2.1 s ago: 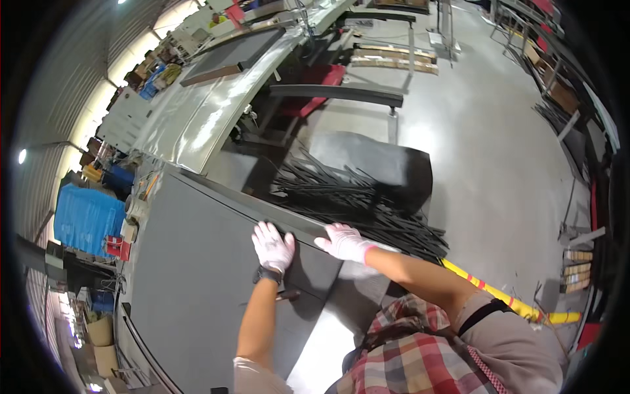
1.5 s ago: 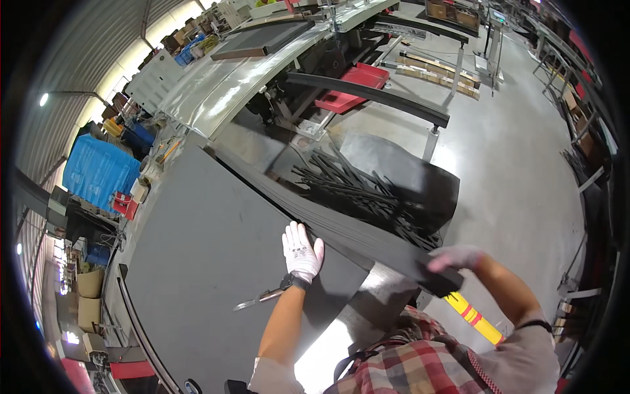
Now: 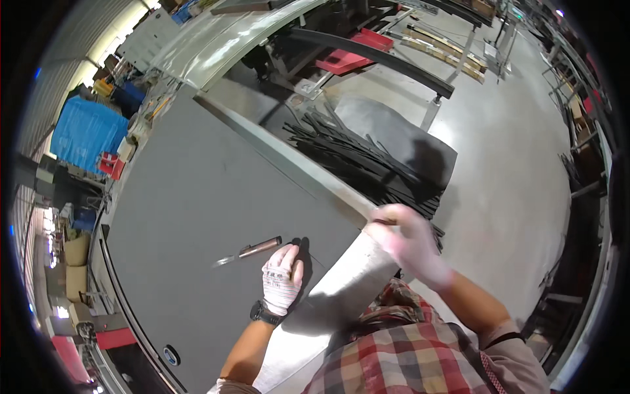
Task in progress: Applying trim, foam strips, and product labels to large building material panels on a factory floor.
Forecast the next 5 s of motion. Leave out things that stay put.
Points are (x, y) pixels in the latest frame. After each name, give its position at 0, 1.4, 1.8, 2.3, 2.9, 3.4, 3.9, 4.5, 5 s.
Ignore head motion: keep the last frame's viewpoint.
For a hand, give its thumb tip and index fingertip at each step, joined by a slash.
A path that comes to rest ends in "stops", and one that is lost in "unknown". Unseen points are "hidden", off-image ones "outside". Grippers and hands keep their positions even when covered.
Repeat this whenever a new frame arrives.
long knife with wooden handle: (248, 252) (248, 252) (248, 252) (248, 252) (248, 252) (248, 252) (248, 252) (282, 259) (212, 381)
left hand: (299, 264)/(295, 248) (313, 258)/(313, 234) (312, 255)/(314, 238) (310, 251)/(313, 234) (310, 250)/(316, 229) (322, 240)/(325, 215) (371, 308)/(365, 291) outside (210, 386)/(213, 381)
right hand: (369, 231)/(376, 217) (357, 231)/(360, 223) (354, 236)/(358, 228) (349, 239)/(354, 230) (345, 244)/(351, 234) (346, 237)/(351, 229) (352, 242)/(361, 219) (288, 273)/(280, 257) outside/(212, 384)

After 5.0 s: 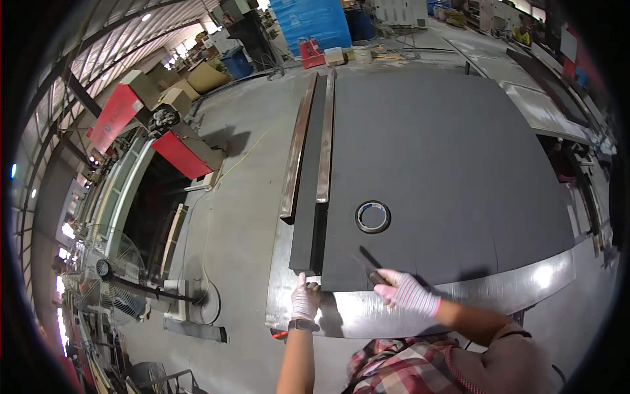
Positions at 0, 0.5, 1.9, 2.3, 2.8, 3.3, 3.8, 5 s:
long knife with wooden handle: (372, 271) (341, 288) (334, 288) (331, 292) (335, 291) (333, 307) (335, 297) (394, 242)
left hand: (303, 277)/(309, 276) (309, 244)/(311, 246) (371, 242)/(366, 210) (368, 243)/(364, 212) (365, 242)/(361, 211) (362, 238)/(359, 209) (365, 239)/(363, 209) (329, 260)/(334, 263)
right hand: (377, 290)/(373, 272) (335, 311)/(346, 301) (324, 295)/(334, 302) (323, 300)/(333, 306) (325, 301)/(333, 305) (327, 313)/(334, 314) (329, 310)/(335, 311) (349, 271)/(349, 271)

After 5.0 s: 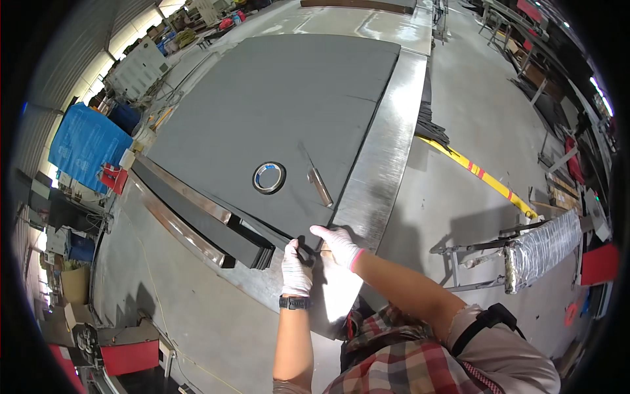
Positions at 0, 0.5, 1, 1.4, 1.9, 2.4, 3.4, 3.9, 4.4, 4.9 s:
narrow dark foam offcut strip bundle: (251, 223) (336, 267) (376, 273) (427, 290) (467, 229) (458, 92) (438, 68) (406, 65) (356, 55) (344, 51)
left hand: (293, 242)/(299, 241) (410, 312)/(416, 308) (403, 280)/(385, 287) (355, 256)/(372, 251) (322, 198)/(341, 193) (384, 44)/(395, 56) (395, 55)/(387, 68) (382, 61)/(371, 68) (364, 50)/(350, 60) (343, 51)/(335, 59)
right hand: (313, 228)/(313, 232) (409, 314)/(393, 295) (435, 318)/(415, 298) (523, 327)/(510, 311) (548, 281)/(537, 251) (542, 184)/(530, 162) (515, 100)/(502, 96) (507, 98)/(496, 97) (414, 67)/(403, 68) (401, 55)/(393, 62)

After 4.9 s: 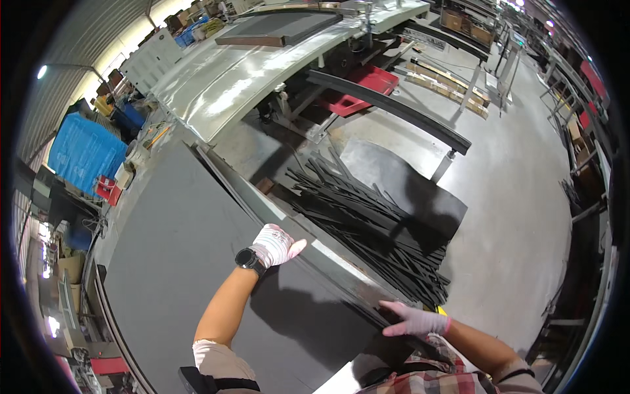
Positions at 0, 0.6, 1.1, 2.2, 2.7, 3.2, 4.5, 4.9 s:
narrow dark foam offcut strip bundle: (295, 261) (295, 254) (325, 266) hidden hidden hidden hidden hidden
long brown metal bar: (115, 330) (115, 330) (115, 330) (115, 330) (115, 330) (115, 330) (139, 343) (136, 389)
left hand: (301, 247)/(285, 252) (299, 233)/(279, 235) (327, 275)/(315, 274) (361, 282)/(364, 276) (344, 265)/(351, 265) (381, 367)/(377, 357) outside outside
right hand: (383, 333)/(379, 303) (346, 308)/(344, 286) (396, 328)/(395, 312) (203, 155)/(209, 150) (252, 173)/(238, 171) (372, 267)/(366, 269) (171, 391)/(165, 385) outside

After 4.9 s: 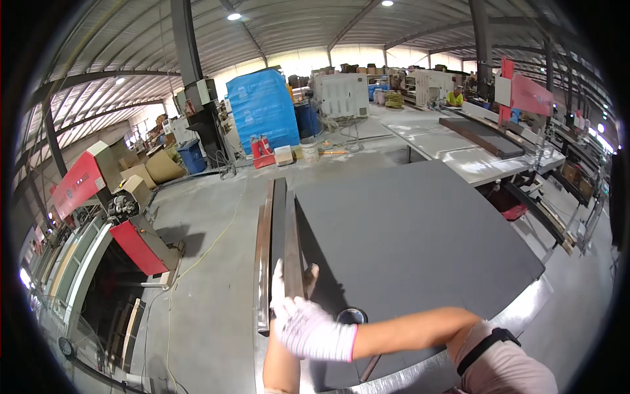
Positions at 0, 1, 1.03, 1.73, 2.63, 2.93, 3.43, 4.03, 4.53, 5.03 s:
long knife with wooden handle: (371, 366) (371, 366) (371, 366) (371, 366) (371, 366) (371, 366) (371, 366) (371, 366) (341, 351) (348, 387)
long brown metal bar: (293, 256) (484, 227) (490, 230) (533, 225) (494, 209) (485, 208) (457, 188) (490, 216) stops
long rusty shiny metal bar: (264, 261) (265, 250) (265, 251) (285, 259) (260, 234) (250, 221) (223, 237) (253, 278) (240, 297) (235, 286)
stack of wide gray foam strips: (279, 241) (283, 259) (282, 260) (294, 258) (264, 237) (254, 225) (258, 249) (266, 287) (263, 300) (274, 297)
left hand: (277, 271)/(290, 275) (294, 288)/(260, 279) (293, 292)/(259, 282) (294, 343)/(275, 342) (243, 341)/(231, 345) (229, 324)/(215, 329) (200, 311)/(198, 318) (255, 348)/(251, 346) outside/(242, 375) outside/(274, 381)
right hand: (287, 333)/(286, 323) (496, 242)/(492, 237) (503, 246)/(499, 241) (540, 241)/(543, 230) (497, 222)/(500, 219) (492, 225)/(494, 225) (473, 216)/(482, 213) (488, 309)/(499, 290) (317, 372)/(337, 353) outside

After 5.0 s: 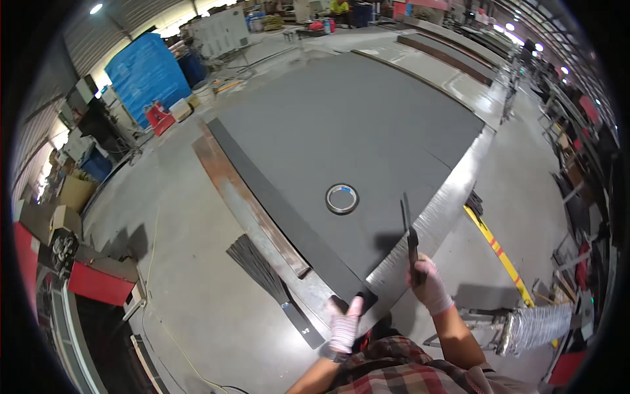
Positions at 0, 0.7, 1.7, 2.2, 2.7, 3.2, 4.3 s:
long knife with wooden handle: (411, 238) (383, 304) (346, 261) (351, 272) (339, 277) (356, 280) (349, 286)
stack of wide gray foam strips: (276, 207) (278, 206) (276, 194) (269, 194) (266, 194) (273, 199) (279, 207)
left hand: (356, 301)/(329, 295) (320, 258)/(322, 261) (325, 258)/(308, 256) (322, 250)/(300, 250) (318, 251)/(298, 251) (334, 269)/(313, 269) (340, 245)/(325, 226)
right hand: (418, 264)/(413, 265) (365, 322)/(364, 314) (342, 280)/(338, 271) (358, 290)/(356, 279) (344, 289)/(347, 286) (357, 298)/(359, 294) (352, 307)/(354, 302)

